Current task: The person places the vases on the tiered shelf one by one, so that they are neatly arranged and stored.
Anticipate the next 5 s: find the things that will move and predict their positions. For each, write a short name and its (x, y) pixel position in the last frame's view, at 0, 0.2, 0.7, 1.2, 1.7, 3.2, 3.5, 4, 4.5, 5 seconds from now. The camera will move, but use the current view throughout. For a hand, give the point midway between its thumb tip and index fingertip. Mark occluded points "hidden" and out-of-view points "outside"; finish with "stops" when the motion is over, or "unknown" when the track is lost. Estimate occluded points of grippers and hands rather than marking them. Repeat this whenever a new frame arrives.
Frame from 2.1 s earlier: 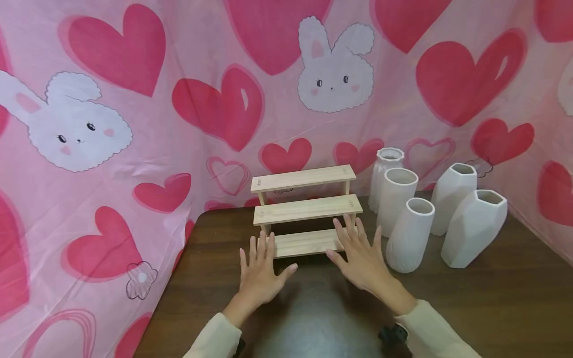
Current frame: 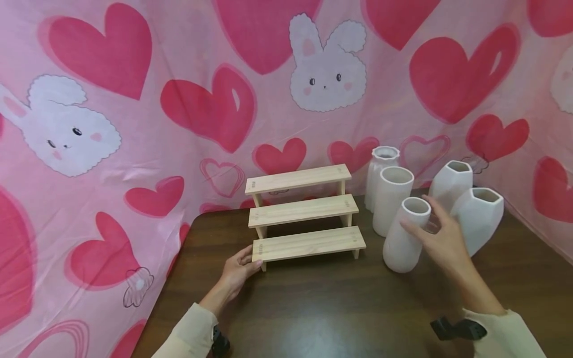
white tapered vase with narrow round mouth: (405, 236) (404, 235) (404, 235) (397, 239) (382, 243) (290, 225) (281, 223) (276, 221) stops
right hand: (418, 207) (416, 209) (415, 210) (412, 212) (397, 214) (282, 198) (273, 196) (264, 195) (264, 197) (280, 195)

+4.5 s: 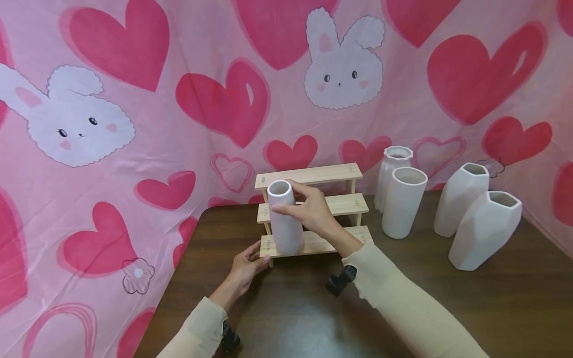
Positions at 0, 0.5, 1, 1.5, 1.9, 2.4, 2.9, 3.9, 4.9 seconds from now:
white faceted vase: (484, 231) (484, 231) (484, 231) (484, 231) (484, 231) (484, 231) (484, 231) (470, 231) (431, 221)
right hand: (276, 194) (292, 193) (322, 193) (364, 194) (401, 193) (475, 175) (503, 198) (493, 202) (455, 188)

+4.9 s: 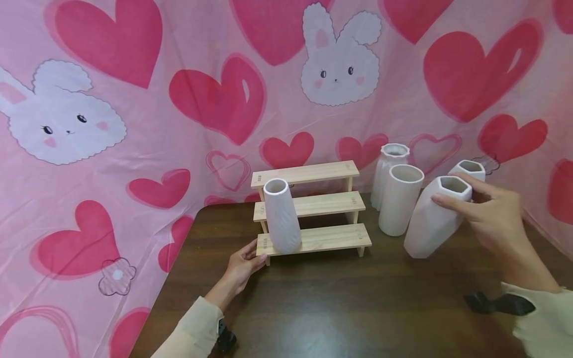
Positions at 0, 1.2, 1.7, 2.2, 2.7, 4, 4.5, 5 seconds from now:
white faceted vase: (436, 217) (344, 205) (331, 207) stops
right hand: (452, 185) (343, 172) (327, 176) (323, 179) (322, 181) (403, 168) (424, 164) (415, 171)

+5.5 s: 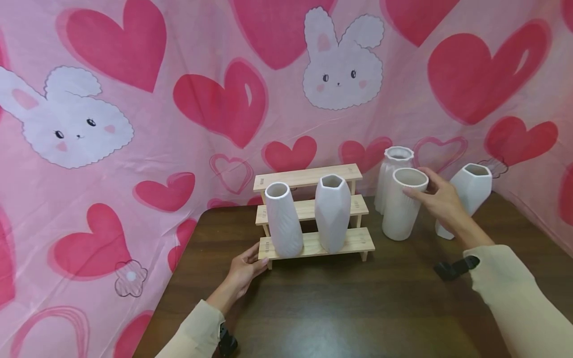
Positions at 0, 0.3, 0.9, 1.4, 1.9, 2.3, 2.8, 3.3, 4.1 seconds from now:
white wide-mouthed cylindrical vase: (404, 205) (403, 205) (404, 197) (395, 174) (374, 149) (348, 140) (312, 151) (295, 166) (287, 176)
right hand: (413, 178) (412, 179) (416, 169) (409, 143) (383, 115) (354, 107) (312, 120) (289, 137) (277, 152)

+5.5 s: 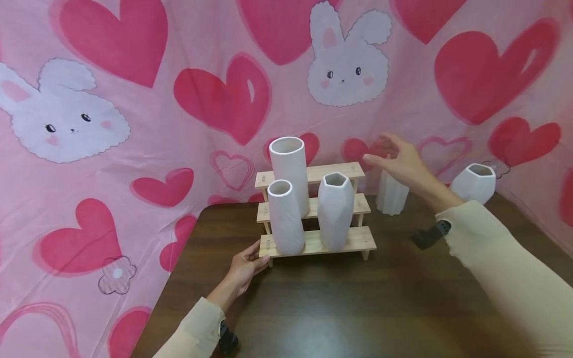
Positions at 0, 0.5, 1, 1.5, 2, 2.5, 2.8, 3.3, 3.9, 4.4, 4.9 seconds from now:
white faceted vase: (472, 187) (472, 187) (472, 187) (465, 201) (467, 202) (465, 202) (455, 196) (434, 187) (415, 173) (385, 168) (359, 166)
right hand: (373, 144) (471, 143) (473, 169) (473, 173) (475, 175) (474, 172) (463, 164) (443, 155) (423, 138) (388, 134) (356, 136)

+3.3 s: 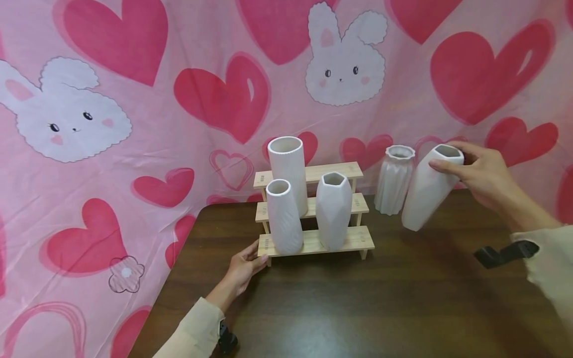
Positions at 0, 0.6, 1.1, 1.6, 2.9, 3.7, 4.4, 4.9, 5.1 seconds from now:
white faceted vase: (431, 187) (412, 172) (382, 168) (357, 166) (333, 161) stops
right hand: (440, 155) (420, 138) (386, 134) (354, 136) (327, 138) (359, 135) (412, 139) (399, 152) (397, 152)

